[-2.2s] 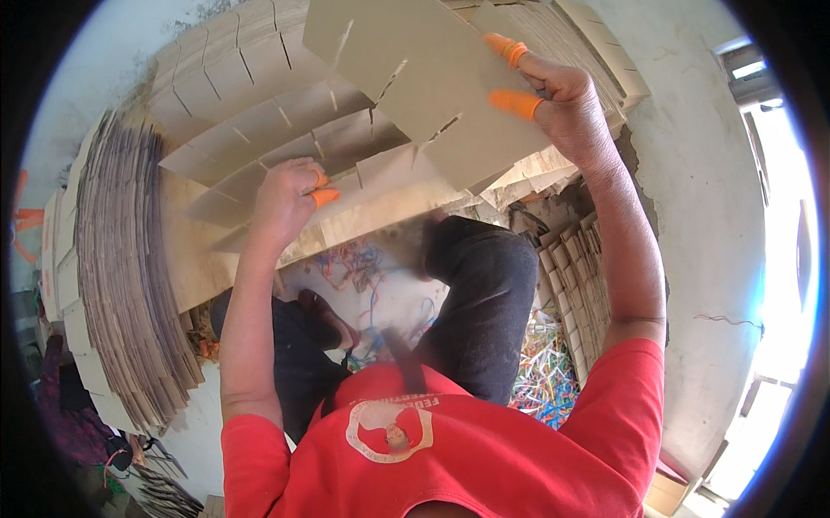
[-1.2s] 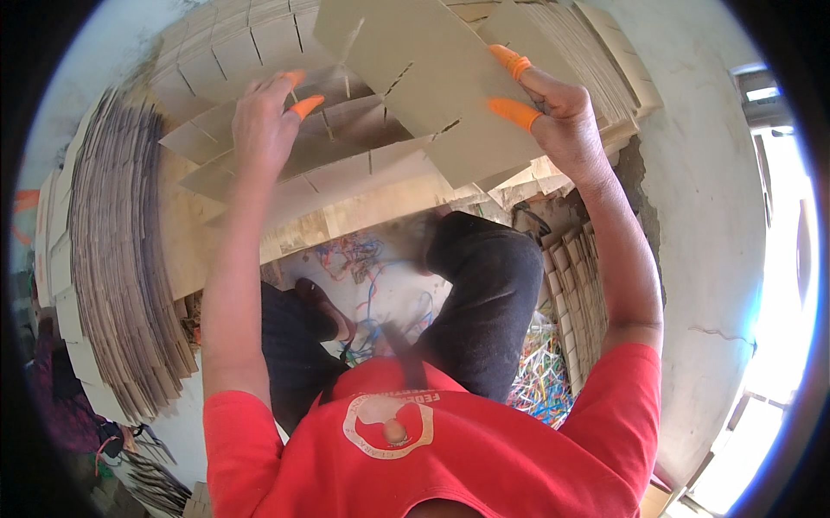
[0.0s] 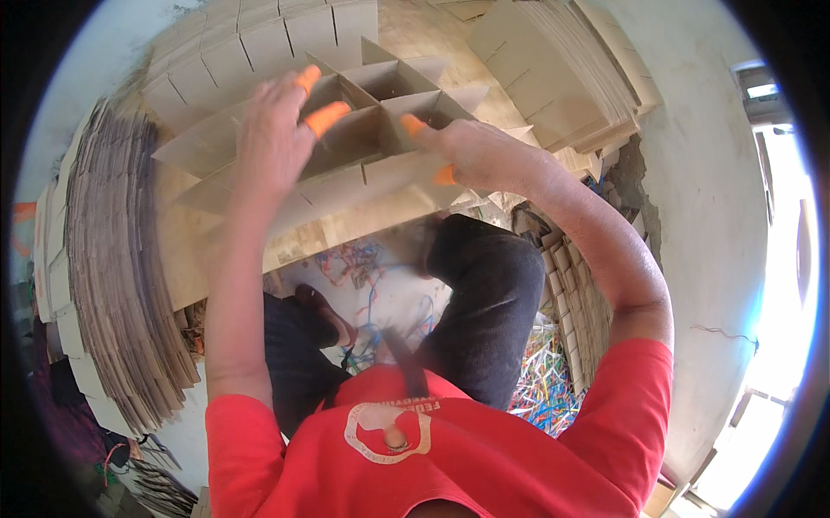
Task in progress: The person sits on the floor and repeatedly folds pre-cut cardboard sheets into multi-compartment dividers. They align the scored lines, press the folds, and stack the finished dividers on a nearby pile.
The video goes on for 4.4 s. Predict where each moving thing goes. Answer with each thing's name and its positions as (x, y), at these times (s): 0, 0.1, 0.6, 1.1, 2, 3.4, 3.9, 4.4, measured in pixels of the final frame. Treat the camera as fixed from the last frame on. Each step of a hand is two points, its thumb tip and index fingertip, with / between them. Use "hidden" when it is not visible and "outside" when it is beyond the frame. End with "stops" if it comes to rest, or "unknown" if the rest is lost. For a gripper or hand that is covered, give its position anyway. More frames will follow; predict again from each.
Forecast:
cardboard divider grid: (344, 145) (347, 145) (352, 144) (352, 144) (292, 157) (351, 146) stops
short slotted cardboard sheet: hidden hidden (528, 73) (531, 66) (371, 89) (340, 149) (338, 141) (338, 141)
short slotted cardboard sheet: hidden hidden hidden hidden hidden hidden (525, 70) (577, 40)
left hand: (336, 110)/(315, 76) (357, 154)/(336, 108) (296, 204)/(268, 164) (301, 204)/(272, 171) (312, 199)/(308, 186) (318, 188)/(308, 161) (350, 190)/(340, 125) (282, 206)/(262, 175)
right hand: (448, 168)/(420, 137) (448, 178)/(427, 151) (582, 95)/(589, 83) (587, 91)/(585, 84) (464, 115)/(458, 54) (392, 195)/(381, 166) (561, 88)/(571, 66) (606, 70)/(613, 62)

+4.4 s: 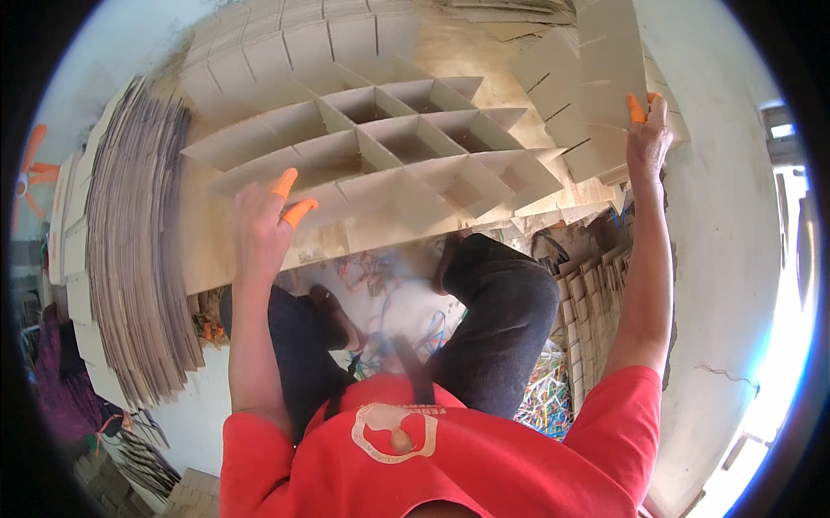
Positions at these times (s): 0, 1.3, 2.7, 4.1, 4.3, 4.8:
cardboard divider grid: (376, 153) (369, 147) (368, 142) (353, 162) (353, 162) (323, 186)
short slotted cardboard sheet: (610, 71) (314, 142) (318, 165) (318, 165) (318, 165) hidden
short slotted cardboard sheet: hidden hidden hidden (600, 57) (406, 79) (247, 132)
left hand: (310, 207)/(293, 174) (311, 200)/(307, 190) (246, 121)/(240, 104) (238, 223)/(211, 191) (250, 234)/(225, 205) (267, 220)/(265, 208)
right hand: (636, 104)/(643, 96) (387, 176)/(354, 146) (383, 216)/(355, 187) (624, 87)/(640, 81) (510, 70)/(515, 22) (320, 121)/(300, 72)

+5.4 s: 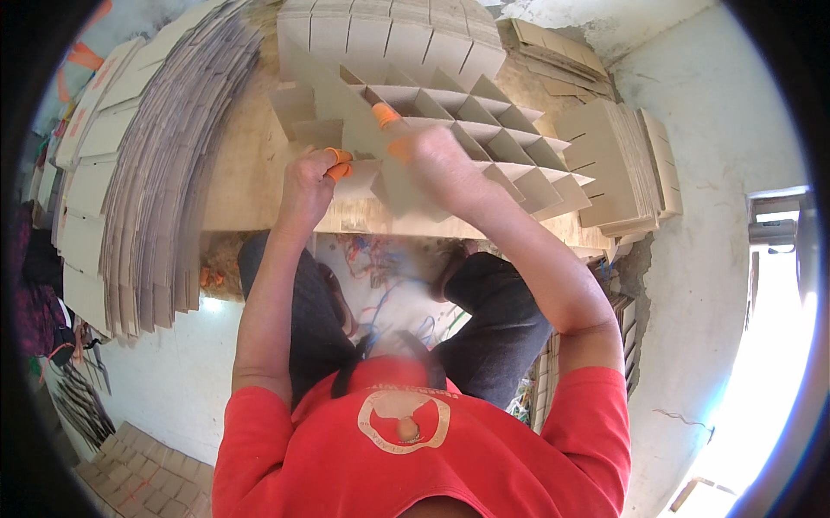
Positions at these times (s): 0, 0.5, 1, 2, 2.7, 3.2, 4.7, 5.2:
cardboard divider grid: (434, 136) (476, 140) (477, 152) hidden hidden hidden hidden hidden
short slotted cardboard sheet: hidden hidden hidden hidden (593, 161) (625, 145) (545, 90) (530, 89)
long slotted cardboard strip: hidden hidden hidden hidden hidden (393, 54) (383, 101) (398, 117)
left hand: (342, 167)/(347, 157) (352, 166)/(358, 113) (364, 114)/(383, 91) (190, 163)/(170, 138) (414, 107)/(419, 88) (433, 49)/(444, 27) (460, 104)/(467, 103) (478, 121)/(493, 119)
right hand: (398, 157)/(387, 137) (442, 105)/(451, 85) (449, 151)/(449, 143) (544, 192)/(542, 175) (627, 185)/(633, 186) (651, 182)/(652, 188) (573, 126)/(594, 108) (546, 131)/(567, 111)

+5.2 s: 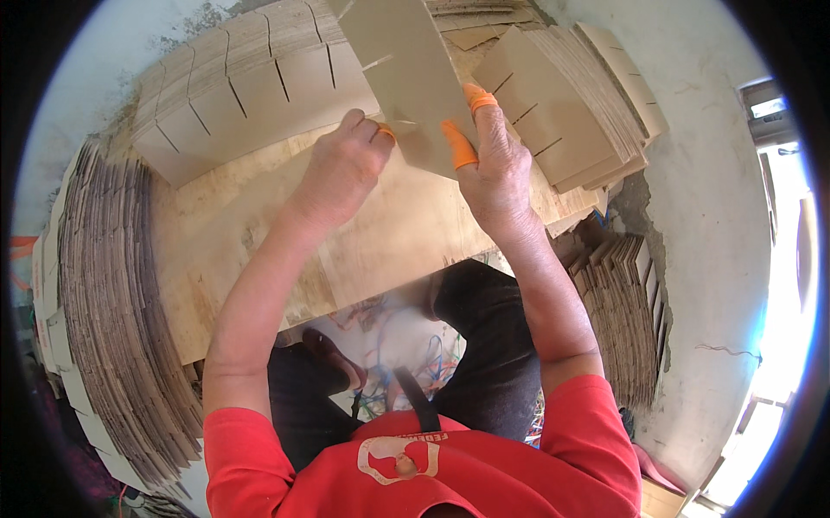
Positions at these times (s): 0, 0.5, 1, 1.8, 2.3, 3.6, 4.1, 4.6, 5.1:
short slotted cardboard sheet: (412, 75) (403, 86) (388, 91) (394, 84) (390, 88) (386, 81) (384, 77) (395, 93) (416, 114)
long slotted cardboard strip: (272, 201) (274, 203) (293, 200) (341, 203) (332, 219) (364, 233) (356, 242) (356, 278) (370, 275)
long slotted cardboard strip: hidden hidden hidden (234, 117) (237, 145) (334, 190) (330, 192) (330, 235) (343, 238)
long slotted cardboard strip: hidden hidden hidden hidden hidden (225, 119) (233, 132) (229, 151) (270, 135)
left hand: (363, 153)/(380, 142) (360, 165)/(376, 152) (380, 186)/(389, 175) (298, 67)/(292, 50) (310, 83)/(310, 82) (280, 64)/(289, 56) (287, 70)/(295, 66) (300, 89)/(296, 87) (336, 93)/(327, 86)
right hand: (449, 130)/(466, 88) (432, 146)/(449, 107) (420, 170)/(422, 122) (444, 165)/(452, 111) (452, 168)/(441, 116) (455, 186)/(444, 145) (461, 200)/(440, 142) (465, 219)/(455, 156) (476, 231)/(464, 170)

